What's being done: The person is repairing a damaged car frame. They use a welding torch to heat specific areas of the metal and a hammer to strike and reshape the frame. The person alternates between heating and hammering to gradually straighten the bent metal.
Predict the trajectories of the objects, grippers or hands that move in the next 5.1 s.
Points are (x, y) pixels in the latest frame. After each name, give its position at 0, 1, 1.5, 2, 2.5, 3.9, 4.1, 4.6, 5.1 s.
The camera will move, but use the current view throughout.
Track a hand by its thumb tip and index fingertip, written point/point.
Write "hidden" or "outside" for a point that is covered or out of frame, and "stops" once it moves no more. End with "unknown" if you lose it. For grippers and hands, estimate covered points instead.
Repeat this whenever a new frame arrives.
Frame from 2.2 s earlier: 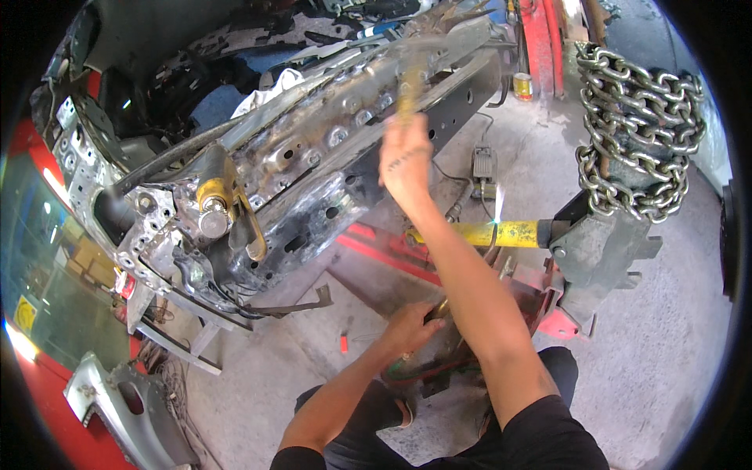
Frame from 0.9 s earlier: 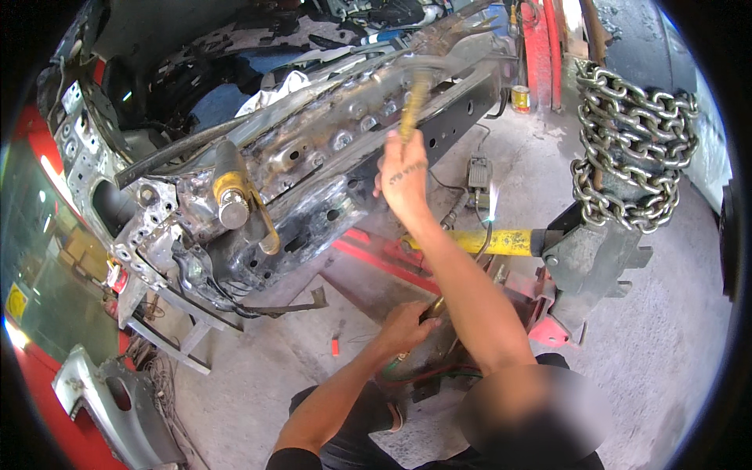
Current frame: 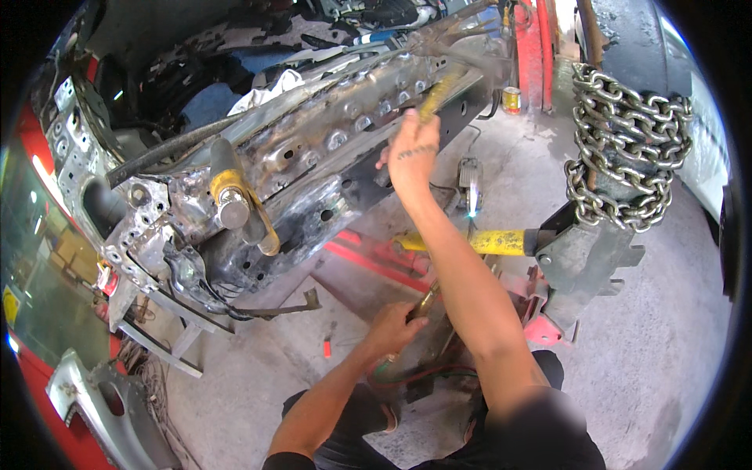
yellow-handled hammer: (436, 98) (409, 99) (418, 107) (400, 112) (395, 119) (459, 135) (506, 174) (481, 258) (469, 259)
brass welding torch: (429, 296) (434, 285) (429, 293) (429, 294) (427, 295) (438, 277) (427, 265) (378, 205) (370, 188)
left hand: (426, 321)/(414, 318) (421, 320)/(412, 314) (422, 320)/(411, 313) (423, 320)/(414, 312) (422, 319)/(409, 316) (427, 317)/(419, 305) (417, 311)/(411, 300) (398, 249)/(393, 251) (391, 222)/(390, 236)
right hand: (400, 112)/(397, 125) (393, 119)/(395, 135) (398, 131)/(397, 146) (388, 133)/(386, 150) (381, 145)/(385, 158) (449, 174)/(443, 186) (487, 221)/(479, 221) (470, 286)/(466, 287) (466, 292)/(464, 293)

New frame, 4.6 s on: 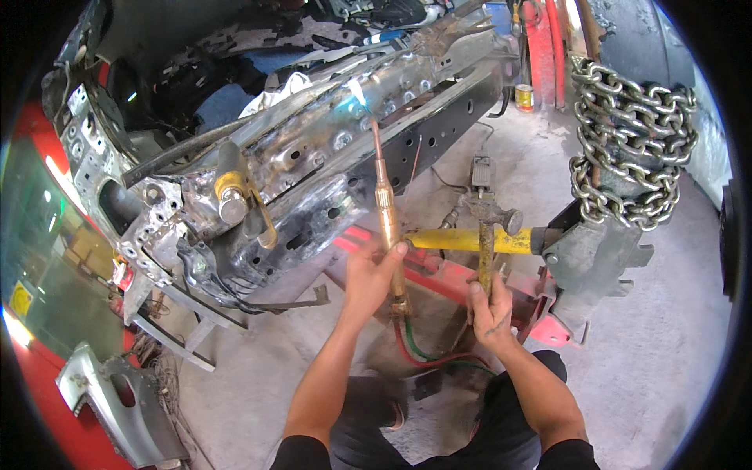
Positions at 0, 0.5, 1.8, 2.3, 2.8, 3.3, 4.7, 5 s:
yellow-handled hammer: (486, 256) (476, 256) (454, 269) (453, 269) (457, 269) stops
brass welding torch: (385, 202) (377, 186) (383, 180) (392, 170) (396, 166) (400, 162) (397, 165) (389, 171)
left hand: (404, 246)/(400, 247) (397, 219)/(397, 233) (404, 211)/(400, 220) (409, 201)/(405, 214) (413, 197)/(410, 210) (417, 192)/(414, 207) (414, 196)/(412, 211) (408, 201)/(406, 216)
right hand: (475, 284)/(472, 284) (472, 289)/(470, 291) (454, 299)/(455, 298) (453, 301)/(455, 300) (457, 300)/(460, 300) stops

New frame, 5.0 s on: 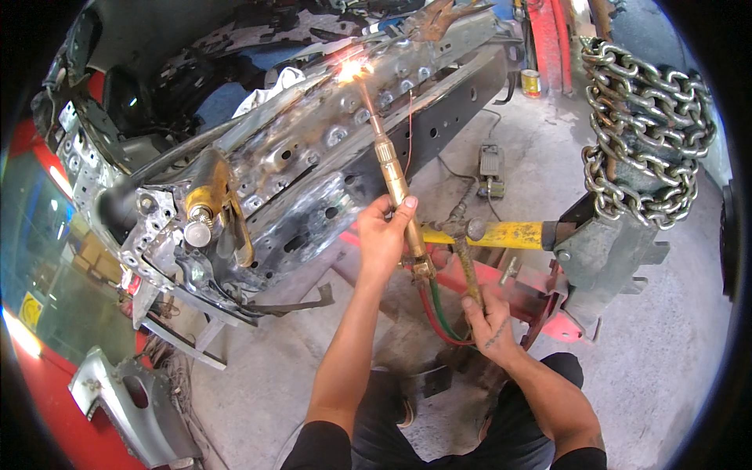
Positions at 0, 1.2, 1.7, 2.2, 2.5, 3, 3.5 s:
yellow-handled hammer: (468, 268) (468, 264) (469, 264) (471, 263) (470, 262) (476, 235) (375, 142)
brass welding torch: (390, 166) (372, 183) (371, 185) (385, 176) (375, 180) (413, 222) (421, 318)
left hand: (411, 197)/(409, 213) (397, 219)/(397, 229) (396, 219)/(397, 227) (407, 211)/(406, 220) (402, 215)/(402, 223) (423, 259)/(418, 260) (426, 330)/(416, 329)
right hand: (465, 300)/(471, 302) (466, 298)/(472, 302) (467, 298)/(472, 301) (470, 296)/(476, 301) (468, 297)/(473, 300) (466, 272)/(460, 263) (359, 175)/(359, 182)

